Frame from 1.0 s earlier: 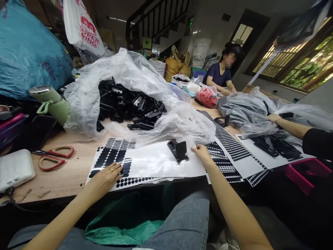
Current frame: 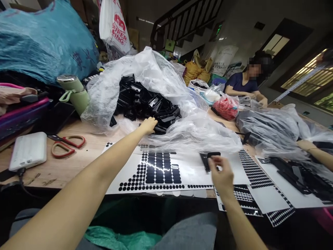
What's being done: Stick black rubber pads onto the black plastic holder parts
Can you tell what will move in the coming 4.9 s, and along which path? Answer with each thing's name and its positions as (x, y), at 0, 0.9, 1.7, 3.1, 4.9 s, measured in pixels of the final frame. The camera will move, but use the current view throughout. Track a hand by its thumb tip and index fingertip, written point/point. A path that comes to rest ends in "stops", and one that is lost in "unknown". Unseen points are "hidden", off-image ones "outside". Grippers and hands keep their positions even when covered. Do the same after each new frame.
black plastic holder part: hidden (110, 173) (107, 176) (135, 176) hidden
left hand: (154, 132)/(157, 125) (108, 180)/(109, 168) (110, 181)/(112, 170) (135, 182)/(139, 170) (108, 118)/(96, 111)
right hand: (210, 160)/(211, 158) (125, 185)/(123, 189) (115, 172)/(115, 172) (137, 175)/(136, 179) unknown

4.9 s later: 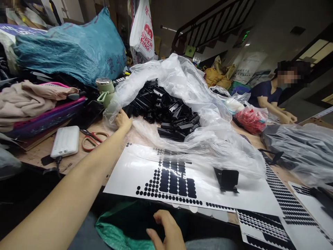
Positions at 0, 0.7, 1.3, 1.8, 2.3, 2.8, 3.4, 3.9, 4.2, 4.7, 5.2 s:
black plastic holder part: hidden (124, 169) (113, 176) (111, 178) (112, 178) (135, 179) (159, 181) (155, 181) stops
left hand: (132, 117)/(122, 110) (121, 172)/(127, 159) (105, 175)/(108, 177) (111, 184)/(114, 170) (115, 184)/(118, 170) (132, 187)/(136, 172) (157, 187)/(160, 174) stops

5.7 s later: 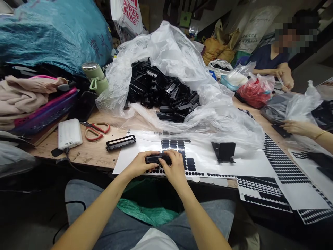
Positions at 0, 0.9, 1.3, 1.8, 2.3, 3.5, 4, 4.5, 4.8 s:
black plastic holder part: (158, 158) (152, 160) (151, 159) (156, 159) (151, 159) (158, 159) stops
left hand: (159, 165)/(160, 154) (155, 166)/(154, 164) (157, 165)/(156, 163) (158, 165)/(161, 157) (156, 166)/(154, 165) (160, 164)/(162, 154) stops
right hand: (161, 159)/(163, 153) (153, 161)/(154, 160) (154, 161)/(150, 160) (162, 161)/(160, 162) (153, 162)/(151, 160) (160, 159)/(159, 162) stops

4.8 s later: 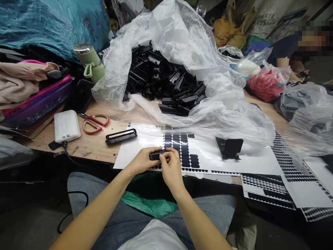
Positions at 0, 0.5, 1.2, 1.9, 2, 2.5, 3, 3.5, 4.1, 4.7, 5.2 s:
black plastic holder part: (121, 137) (121, 137) (122, 136) (107, 158) (107, 157) (106, 160) (107, 161) (158, 161) (169, 157) (163, 159) (161, 160)
left hand: (162, 160)/(163, 148) (162, 165)/(164, 152) (123, 139)/(120, 132) (108, 154)/(112, 150) (111, 160)/(113, 149) (115, 164)/(117, 151) (115, 163)/(117, 151) (155, 167)/(158, 156) (165, 163)/(166, 152) (162, 164)/(167, 153) (162, 164)/(168, 153)
right hand: (163, 155)/(162, 158) (162, 156)/(175, 149) (156, 157)/(152, 158) (128, 126)/(128, 126) (126, 128)/(125, 130) (120, 153)/(119, 156) (118, 153)/(118, 157) (193, 154)/(199, 154) (198, 155)/(196, 157) (167, 158)/(166, 161) (166, 158)/(165, 161)

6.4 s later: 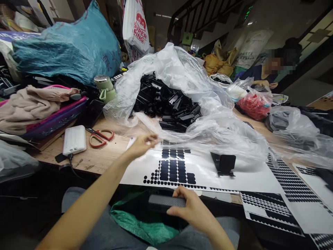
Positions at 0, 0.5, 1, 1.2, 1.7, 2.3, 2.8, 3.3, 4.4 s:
black plastic holder part: hidden hidden (122, 107) (121, 104) (126, 164) (137, 166) (151, 163) (151, 164) (172, 167)
left hand: (160, 154)/(162, 144) (134, 110)/(126, 112) (123, 114)/(118, 109) (123, 114)/(117, 107) (123, 171)/(125, 159) (136, 171)/(138, 160) (153, 169)/(153, 159) (154, 168)/(153, 159) (171, 173)/(169, 162)

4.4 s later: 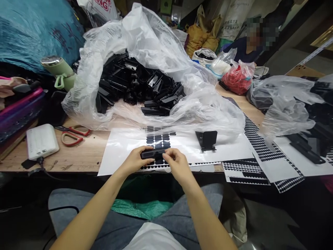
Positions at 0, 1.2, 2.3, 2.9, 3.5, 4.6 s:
black plastic holder part: hidden hidden (103, 102) (128, 139) (124, 146) (132, 145)
left hand: (154, 159)/(153, 149) (152, 160)/(154, 150) (109, 106)/(105, 102) (128, 148)/(124, 137) (124, 145)/(126, 141) (128, 155)/(128, 144)
right hand: (166, 154)/(165, 157) (153, 155)/(153, 158) (162, 198)/(160, 189) (133, 166)/(129, 165) (131, 141)/(132, 146) (168, 151)/(174, 150)

